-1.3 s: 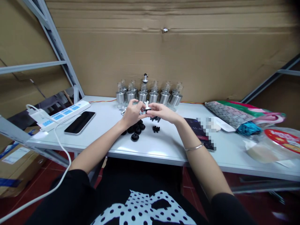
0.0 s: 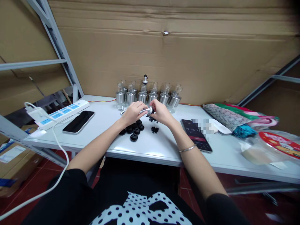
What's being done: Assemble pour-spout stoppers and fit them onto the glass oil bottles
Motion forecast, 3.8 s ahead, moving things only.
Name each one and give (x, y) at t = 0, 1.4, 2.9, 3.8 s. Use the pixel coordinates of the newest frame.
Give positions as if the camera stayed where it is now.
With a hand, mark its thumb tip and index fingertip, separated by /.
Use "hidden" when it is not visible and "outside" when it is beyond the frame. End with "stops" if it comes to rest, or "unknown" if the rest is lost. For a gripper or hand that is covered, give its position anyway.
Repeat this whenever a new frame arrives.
silver metal pour spout: (147, 110) (145, 110) (140, 102) (126, 97)
black rubber stopper: (153, 111) (149, 110) (143, 103) (150, 100)
left hand: (148, 112)/(147, 109) (145, 111)/(145, 109) (140, 100)/(134, 106) (124, 95)/(121, 102)
right hand: (151, 114)/(151, 108) (147, 114)/(150, 110) (143, 100)/(143, 109) (152, 104)/(150, 100)

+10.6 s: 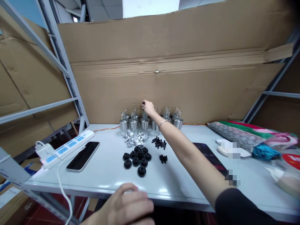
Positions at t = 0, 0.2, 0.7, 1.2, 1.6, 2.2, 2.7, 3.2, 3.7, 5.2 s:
glass oil bottle with steel sleeve: (145, 116) (146, 108) (148, 128) (148, 142) (144, 144) (151, 136) (139, 128) (138, 125) (147, 121) (146, 123)
silver metal pour spout: (144, 106) (148, 93) (151, 107) (154, 107) (154, 109) (161, 106) (149, 113) (146, 114) (157, 108) (185, 107)
black rubber stopper: (147, 111) (148, 111) (151, 112) (154, 115) (154, 115) (158, 108) (149, 115) (146, 115) hidden hidden
left hand: outside/(146, 221) (142, 162)/(149, 155) (157, 134)/(150, 127) (146, 152)/(157, 145) (133, 148)/(151, 150) (158, 148)/(158, 144) (148, 133)/(143, 125) (143, 129)/(134, 117) (123, 126)/(118, 124) (126, 128)/(119, 124)
right hand: (143, 105)/(142, 104) (148, 89)/(146, 89) (153, 91)/(149, 100) (156, 85)/(151, 100) (153, 86)/(151, 102) (161, 90)/(160, 101) (137, 117)/(141, 118) (136, 117)/(138, 115) (149, 110)/(151, 110) (182, 106)/(179, 106)

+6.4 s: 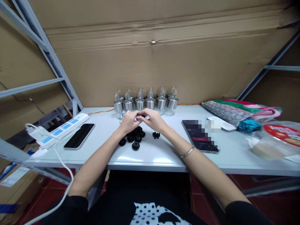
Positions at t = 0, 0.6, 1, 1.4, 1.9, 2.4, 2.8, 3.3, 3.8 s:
silver metal pour spout: (137, 117) (139, 117) (138, 117) (138, 117) (138, 116) (140, 115) (139, 115) (140, 116) (123, 115)
small black spout cap: hidden (144, 116) (155, 117) (157, 119) hidden hidden hidden hidden hidden
small black spout plug: hidden hidden hidden hidden hidden (143, 115) (143, 114) (142, 116) (150, 124)
left hand: (141, 119)/(143, 115) (141, 118)/(138, 120) (139, 118)/(136, 120) (139, 118)/(136, 120) (141, 118)/(138, 117) (143, 117)/(141, 117) (143, 116)/(141, 117) (141, 115)/(141, 118) (126, 117)/(122, 119)
right hand: (139, 117)/(138, 116) (144, 109)/(142, 115) (156, 115)/(154, 117) (158, 118)/(158, 121) (144, 116)/(146, 119) (144, 116)/(143, 117) (143, 115)/(144, 119) (143, 117)/(145, 121) (152, 125)/(151, 128)

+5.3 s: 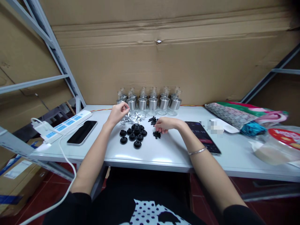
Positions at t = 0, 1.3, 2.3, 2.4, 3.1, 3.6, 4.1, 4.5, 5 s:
silver metal pour spout: (127, 109) (130, 108) (141, 115) (141, 114) (137, 115) stops
left hand: (129, 109)/(128, 110) (133, 108)/(132, 109) (147, 119)/(146, 112) (146, 119)/(145, 111) (142, 121)/(140, 113) (141, 122)/(139, 114) (145, 118)/(143, 112) (143, 118)/(145, 113) (142, 118)/(142, 113)
right hand: (153, 128)/(157, 132) (157, 134)/(158, 129) (145, 110)/(148, 119) (144, 111)/(148, 119) (141, 117)/(142, 116) (141, 118)/(139, 117) (145, 112)/(147, 110) (144, 116)/(146, 115) (144, 117)/(143, 114)

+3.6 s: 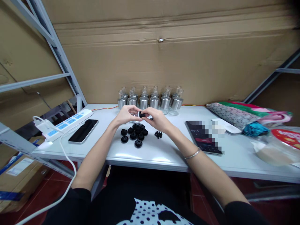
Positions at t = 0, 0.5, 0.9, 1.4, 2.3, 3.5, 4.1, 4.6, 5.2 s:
silver metal pour spout: (137, 114) (141, 114) (141, 114) (139, 114) (140, 116) (139, 116) (138, 115) (138, 114) (130, 108)
black rubber stopper: (142, 114) (145, 113) (146, 114) (144, 113) (143, 116) (144, 115) (144, 114) (144, 114) (149, 110)
left hand: (143, 121)/(141, 113) (146, 118)/(145, 111) (145, 117)/(146, 112) (143, 117)/(143, 112) (142, 116)/(144, 114) (143, 118)/(143, 115) (143, 117)/(144, 111) (142, 116)/(144, 110) (133, 111)/(132, 105)
right hand: (143, 117)/(141, 116) (147, 111)/(148, 110) (146, 115)/(147, 114) (145, 116)/(144, 114) (144, 115)/(146, 115) (144, 118)/(144, 113) (147, 117)/(146, 115) (148, 117)/(145, 116) (152, 113)/(149, 110)

